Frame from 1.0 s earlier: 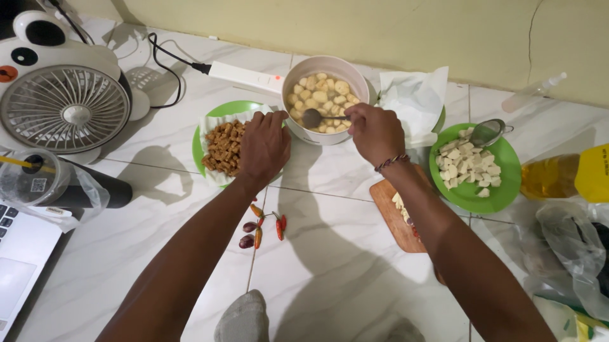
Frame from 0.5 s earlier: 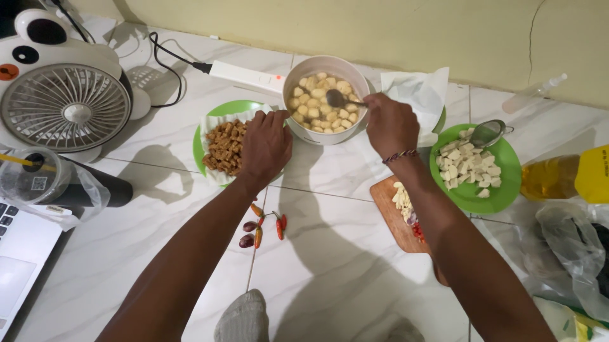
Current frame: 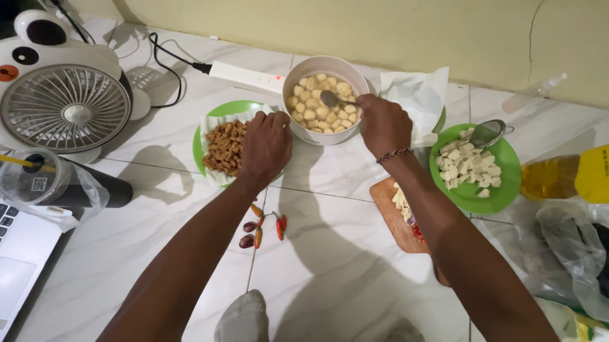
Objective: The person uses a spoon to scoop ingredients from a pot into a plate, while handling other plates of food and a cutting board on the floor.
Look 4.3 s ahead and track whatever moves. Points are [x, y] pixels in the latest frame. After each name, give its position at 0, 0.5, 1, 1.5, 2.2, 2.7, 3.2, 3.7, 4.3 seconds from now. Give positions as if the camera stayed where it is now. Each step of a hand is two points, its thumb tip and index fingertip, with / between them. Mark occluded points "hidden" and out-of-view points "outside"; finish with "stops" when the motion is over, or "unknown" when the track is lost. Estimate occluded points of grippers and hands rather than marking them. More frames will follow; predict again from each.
metal spoon: [340, 102] [315, 89] [315, 97] [320, 103] [329, 84] [325, 90] [318, 90] [315, 94] [319, 90]
right hand: [369, 110]/[357, 100] [337, 102]/[328, 90] [347, 98]/[338, 97] [349, 106]/[339, 104] [352, 97]/[344, 86] [349, 97]/[341, 90] [348, 93]/[338, 91] [341, 99]/[333, 96] [341, 97]/[335, 92]

